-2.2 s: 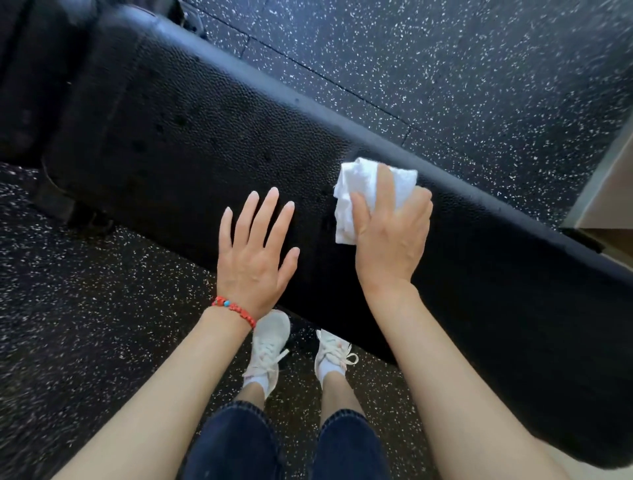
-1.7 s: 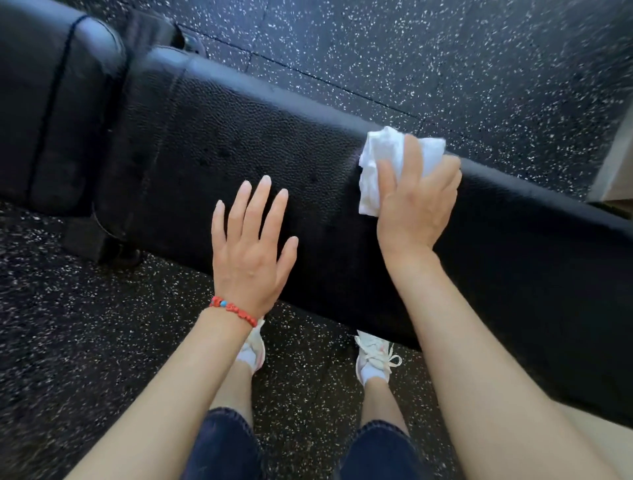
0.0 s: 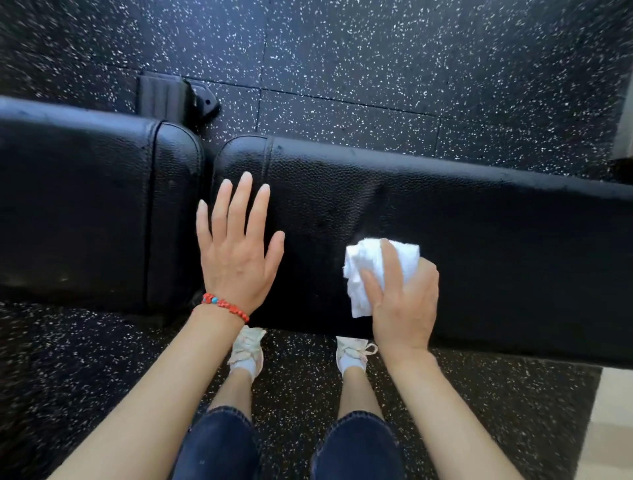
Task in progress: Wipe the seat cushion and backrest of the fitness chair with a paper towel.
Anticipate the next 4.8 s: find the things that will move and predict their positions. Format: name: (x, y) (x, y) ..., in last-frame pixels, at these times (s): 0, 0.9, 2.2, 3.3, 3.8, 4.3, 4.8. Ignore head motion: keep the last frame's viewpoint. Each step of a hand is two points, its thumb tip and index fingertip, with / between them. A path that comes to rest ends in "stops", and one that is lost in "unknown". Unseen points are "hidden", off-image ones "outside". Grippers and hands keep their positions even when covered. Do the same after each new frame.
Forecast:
white paper towel: (379, 274) (347, 184) (263, 279) (157, 236) (110, 275) (100, 201) (39, 165)
left hand: (276, 224)/(259, 184) (213, 233)/(206, 193) (173, 265)/(160, 227) (60, 251)/(46, 213) (33, 253)/(17, 214) outside outside
right hand: (364, 262)/(387, 239) (331, 171)/(359, 162) (248, 279)/(275, 260) (135, 224)/(173, 209) (88, 265)/(128, 248) (75, 198)/(112, 175) (9, 155)/(51, 141)

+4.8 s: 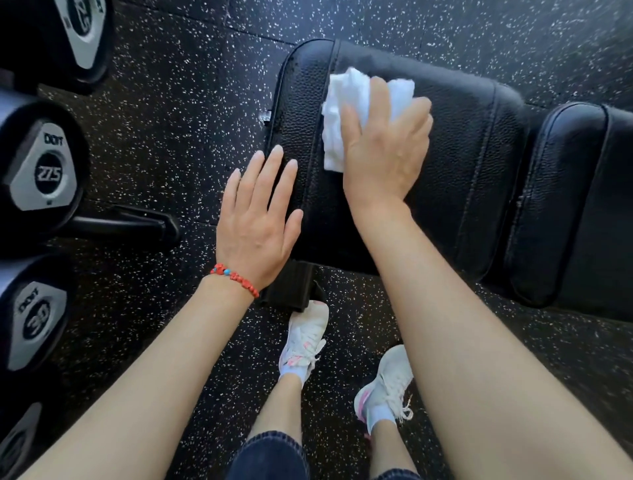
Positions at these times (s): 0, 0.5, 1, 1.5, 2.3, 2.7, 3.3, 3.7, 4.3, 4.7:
white paper towel: (363, 116) (356, 178) (487, 101) (468, 227) outside hidden hidden hidden hidden hidden
left hand: (293, 201)/(285, 157) (304, 181)/(297, 139) (335, 176)/(326, 131) (339, 193)/(327, 150) (414, 411)/(357, 222) unknown
right hand: (353, 101)/(380, 92) (345, 162)/(369, 148) (485, 82)/(507, 68) (454, 220)/(477, 201) outside unknown

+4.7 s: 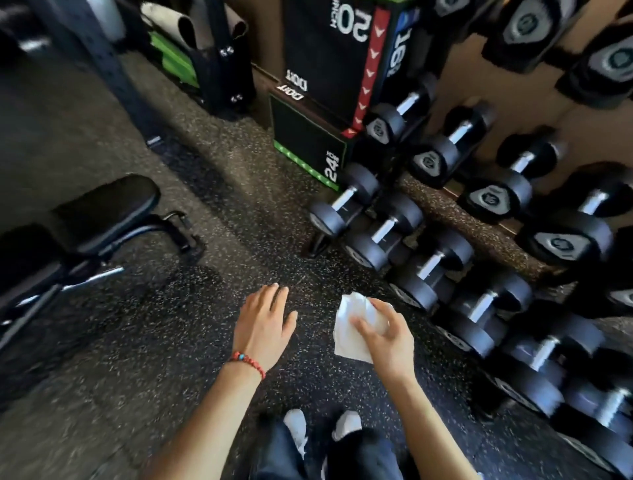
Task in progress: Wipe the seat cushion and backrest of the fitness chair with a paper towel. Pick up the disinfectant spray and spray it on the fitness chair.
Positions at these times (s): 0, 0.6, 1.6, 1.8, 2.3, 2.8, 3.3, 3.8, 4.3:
white paper towel: (359, 327) (321, 191) (247, 76) (247, 53) (258, 15) outside outside outside outside
left hand: (292, 311)/(281, 301) (270, 203)/(258, 207) (207, 74)/(203, 83) (214, 52)/(209, 61) (231, 13)/(227, 17) outside outside outside outside
right hand: (354, 316)/(363, 300) (315, 183)/(320, 174) (241, 67)/(251, 67) (242, 43)/(251, 47) (256, 6)/(265, 8) outside outside outside outside

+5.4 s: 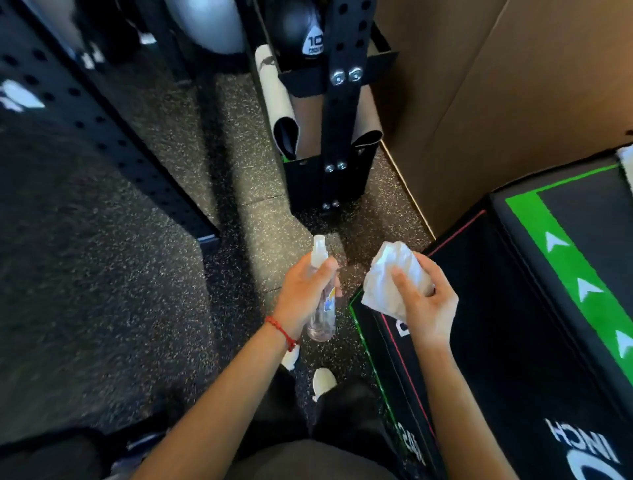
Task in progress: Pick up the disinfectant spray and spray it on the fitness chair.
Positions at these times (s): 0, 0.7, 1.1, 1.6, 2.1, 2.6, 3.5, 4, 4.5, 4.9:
white paper towel: (395, 280) (230, 331) (67, 452) outside outside outside outside outside outside outside
small clear spray bottle: (321, 293) (166, 421) outside outside outside outside outside outside outside outside
left hand: (335, 255)/(337, 271) (119, 372)/(173, 395) outside outside outside outside outside outside outside outside
right hand: (394, 263)/(405, 252) (219, 325)/(221, 300) (44, 456)/(46, 422) outside outside outside outside outside outside outside

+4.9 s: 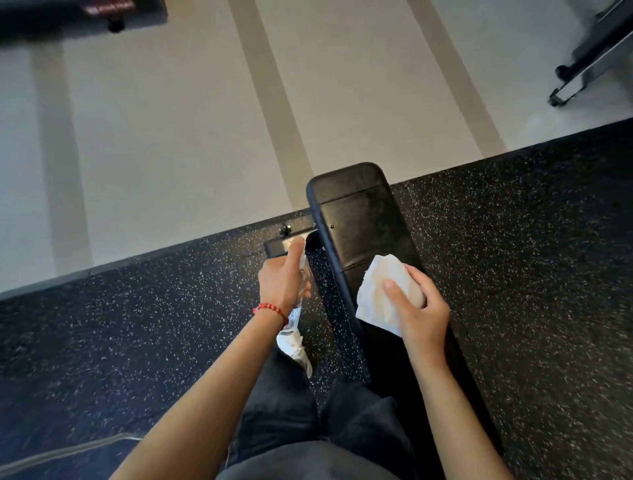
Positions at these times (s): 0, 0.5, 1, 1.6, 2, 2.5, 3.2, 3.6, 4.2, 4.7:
white paper towel: (388, 294) (240, 220) (41, 187) outside outside outside outside outside outside outside
small clear spray bottle: (296, 293) (171, 270) (25, 278) outside outside outside outside outside outside outside
left hand: (303, 232)/(307, 269) (144, 211)/(181, 248) outside/(24, 259) outside outside outside outside outside outside outside
right hand: (384, 281)/(396, 265) (228, 210)/(236, 189) (24, 184)/(14, 162) outside outside outside outside outside outside outside

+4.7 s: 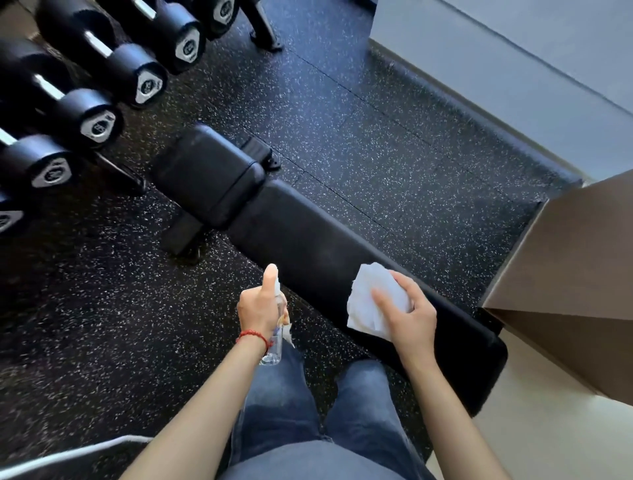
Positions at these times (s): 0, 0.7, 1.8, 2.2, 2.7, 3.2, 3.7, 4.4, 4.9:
white paper towel: (376, 300) (239, 201) outside outside outside outside outside outside outside
small clear spray bottle: (273, 321) (153, 232) outside outside outside outside outside outside outside
left hand: (274, 263)/(284, 309) (140, 179)/(164, 216) outside outside outside outside outside outside outside
right hand: (372, 290)/(381, 275) (236, 195)/(237, 178) outside outside outside outside outside outside outside

